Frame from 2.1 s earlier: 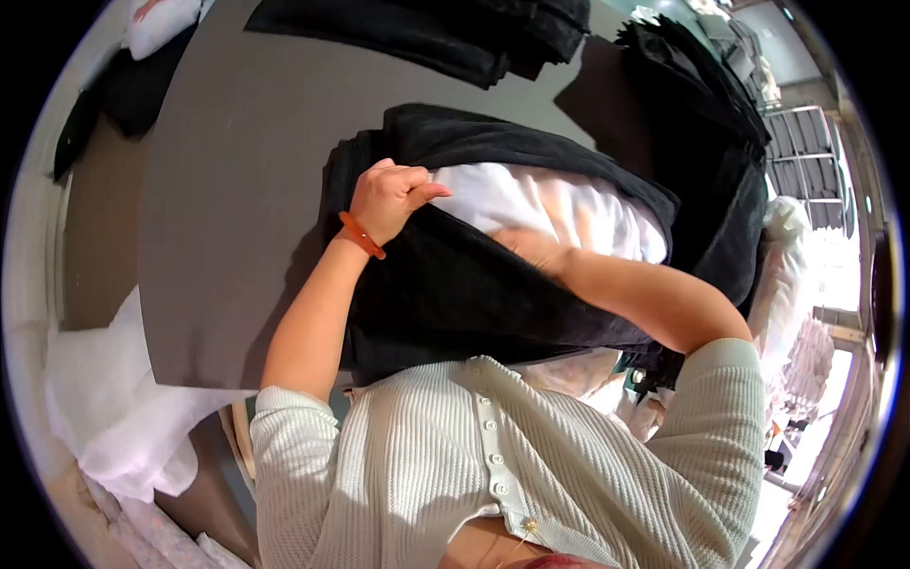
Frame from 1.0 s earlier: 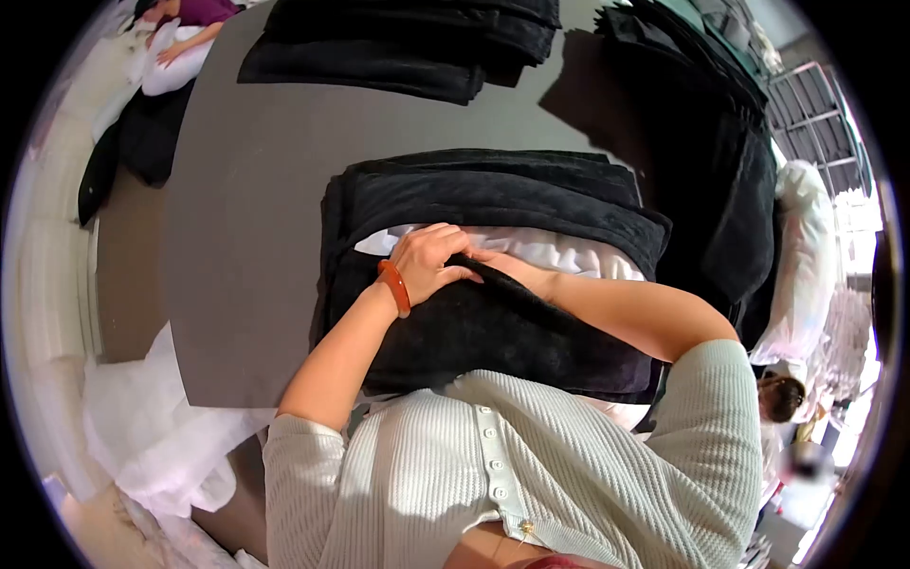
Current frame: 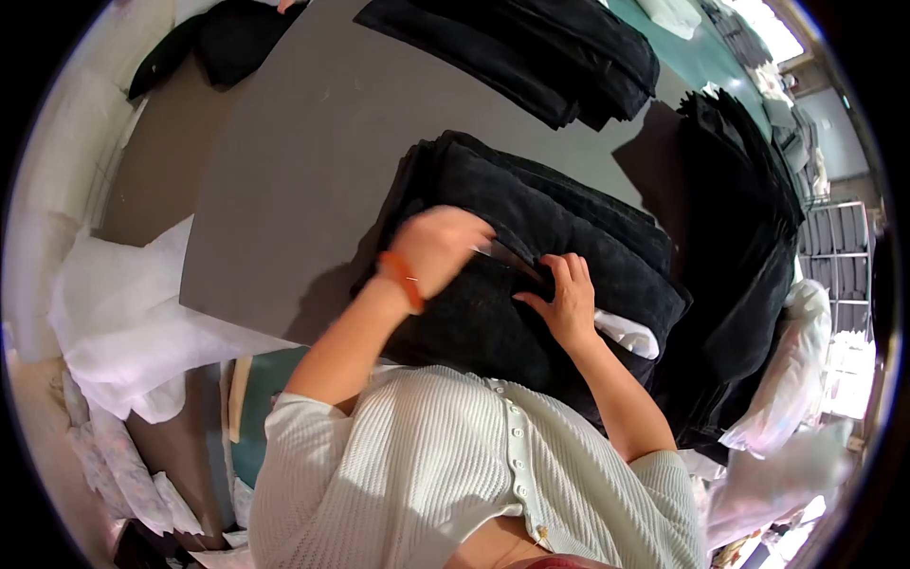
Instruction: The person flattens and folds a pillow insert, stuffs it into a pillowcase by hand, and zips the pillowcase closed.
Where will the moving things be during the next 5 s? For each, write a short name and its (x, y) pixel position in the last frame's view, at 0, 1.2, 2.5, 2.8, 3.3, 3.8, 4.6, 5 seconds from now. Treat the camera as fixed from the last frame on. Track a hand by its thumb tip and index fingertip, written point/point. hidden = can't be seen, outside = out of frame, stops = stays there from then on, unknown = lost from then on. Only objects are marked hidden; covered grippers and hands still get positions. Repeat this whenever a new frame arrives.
black velvet pillowcase: (523, 277) (533, 293) (474, 291) (475, 280) (487, 276) (511, 273) (514, 260) (520, 265)
white pillow insert: (519, 263) (498, 252) (536, 258) (532, 255) (543, 254) (560, 288) (573, 315) (578, 320)
left hand: (480, 244)/(482, 233) (432, 212)/(423, 223) (451, 308)/(442, 331) (423, 291)/(417, 317) (424, 257)/(413, 256) (478, 251)/(471, 234) (436, 179)/(433, 173) (448, 177)/(437, 174)
right hand: (521, 295)/(544, 260) (531, 294)/(553, 261) (453, 285)/(429, 263) (483, 317)/(455, 291) (494, 308)/(471, 285) (523, 199)/(533, 182) (506, 248)/(509, 218) (508, 243)/(518, 214)

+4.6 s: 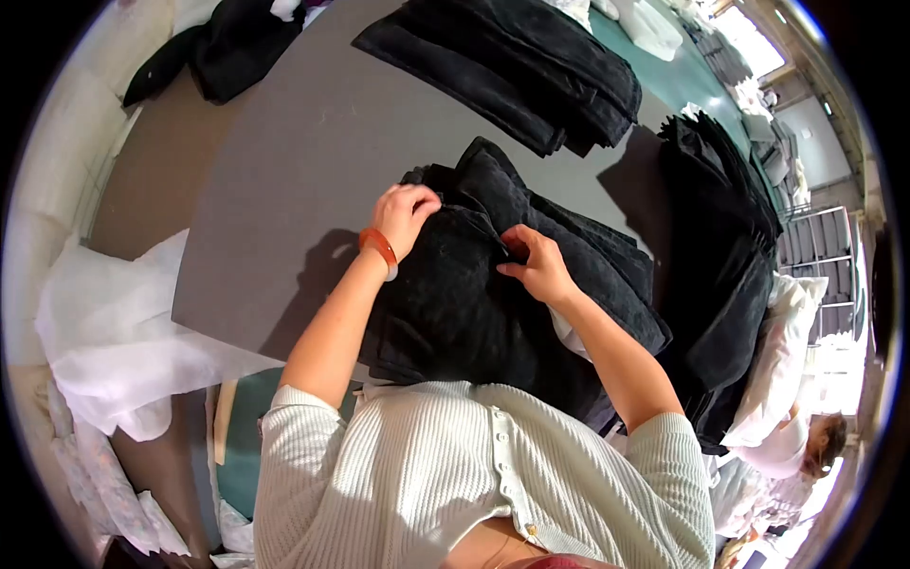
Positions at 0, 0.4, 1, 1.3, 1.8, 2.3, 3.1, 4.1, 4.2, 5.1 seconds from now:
black velvet pillowcase: (509, 282) (515, 286) (542, 299) (558, 300) (567, 311) (577, 321) (571, 315) (567, 304) (574, 303) (594, 315)
white pillow insert: (566, 331) (569, 336) (624, 357) (633, 360) (591, 346) (593, 327) (604, 307) (653, 362) (659, 363) (596, 297)
left hand: (437, 204)/(433, 199) (447, 203)/(436, 200) (456, 198)/(449, 195) (509, 227)/(497, 231) (564, 284)/(552, 284) (563, 352)/(580, 340) (587, 308)/(585, 298) (593, 310)/(590, 306) (591, 292)/(588, 286) (551, 263)/(545, 257)
right hand: (501, 270)/(504, 242) (503, 265)/(513, 238) (507, 268)/(528, 245) (515, 270)/(536, 246) (563, 278)/(576, 270) (596, 326)/(606, 304) (621, 304)/(624, 290) (595, 325)/(608, 320) (600, 326)/(612, 322) (604, 320)/(614, 318)

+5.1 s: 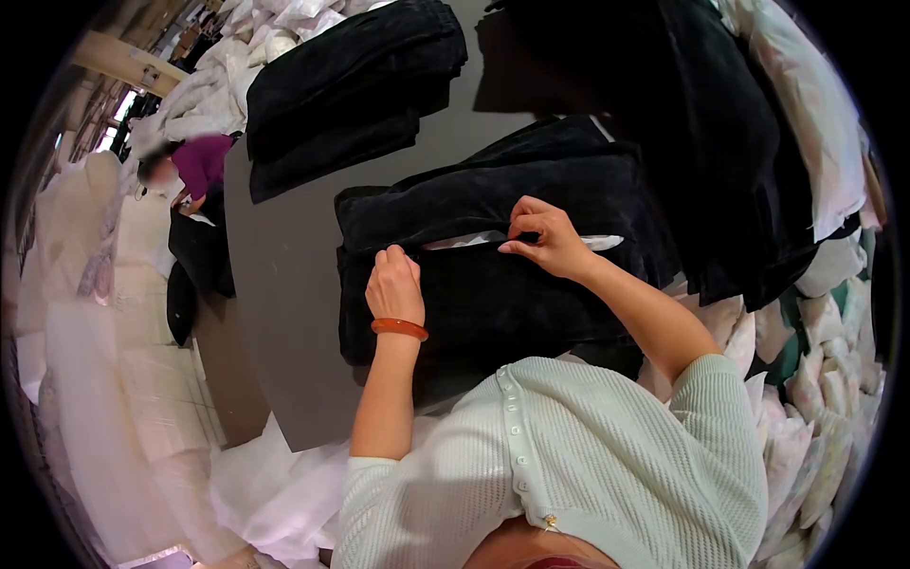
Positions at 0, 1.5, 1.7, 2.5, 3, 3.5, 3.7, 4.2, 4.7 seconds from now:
black velvet pillowcase: (491, 256) (512, 243) (510, 244) (515, 245) (531, 241) (540, 240) (528, 244) (532, 242) (544, 234)
white pillow insert: (476, 240) (488, 239) (493, 238) (532, 241) (588, 231) (591, 236) (602, 238) hidden hidden
left hand: (408, 256)/(400, 257) (422, 241)/(423, 243) (458, 240)/(458, 242) (506, 244)/(506, 245) (567, 236)/(567, 234) (563, 227)/(560, 228) (591, 235)/(589, 238) (594, 236)/(590, 237) (577, 243)/(570, 233)
right hand: (502, 252)/(513, 241) (516, 247)/(528, 238) (516, 250)/(527, 241) (549, 254)/(552, 240) (600, 243)/(605, 232) (598, 263)/(606, 241) (602, 257)/(611, 240) (607, 257)/(611, 243) (595, 238)/(606, 238)

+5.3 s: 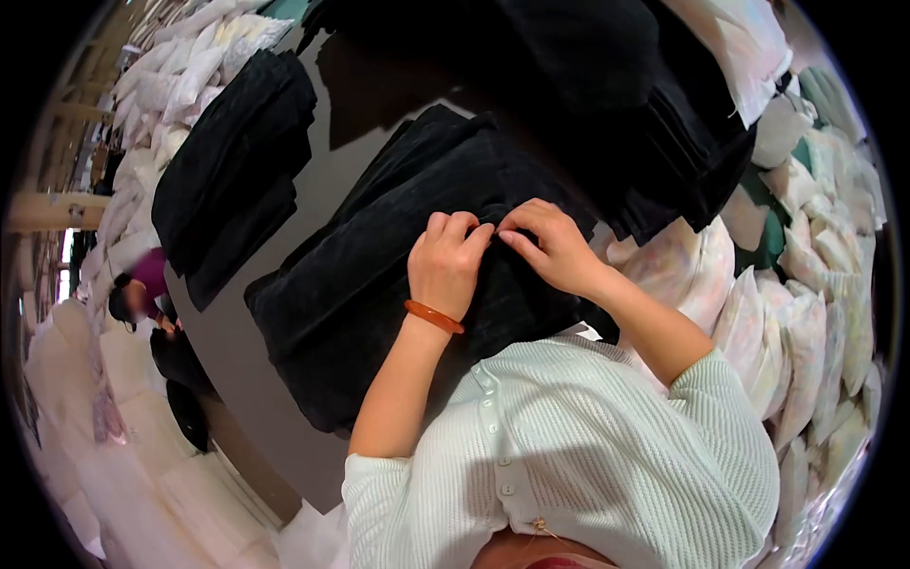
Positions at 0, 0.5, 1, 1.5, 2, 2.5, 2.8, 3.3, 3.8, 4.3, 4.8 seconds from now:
black velvet pillowcase: (415, 273) (444, 265) (444, 266) (433, 270) stops
left hand: (482, 239)/(488, 227) (491, 231)/(493, 226) (485, 225)/(477, 204) (472, 262)/(470, 247) (454, 256)/(448, 245) (462, 250)/(450, 249) (481, 260)/(490, 248) (455, 246)/(459, 232) (466, 234)/(471, 218) stops
right hand: (507, 233)/(511, 230) (507, 223)/(506, 212) (510, 221)/(510, 210) (491, 238)/(498, 207) (496, 234)/(500, 201) (503, 237)/(507, 205) (512, 248)/(519, 235) (517, 226)/(517, 214) (500, 232)/(512, 219) (498, 234)/(516, 215) (513, 235)/(525, 209)

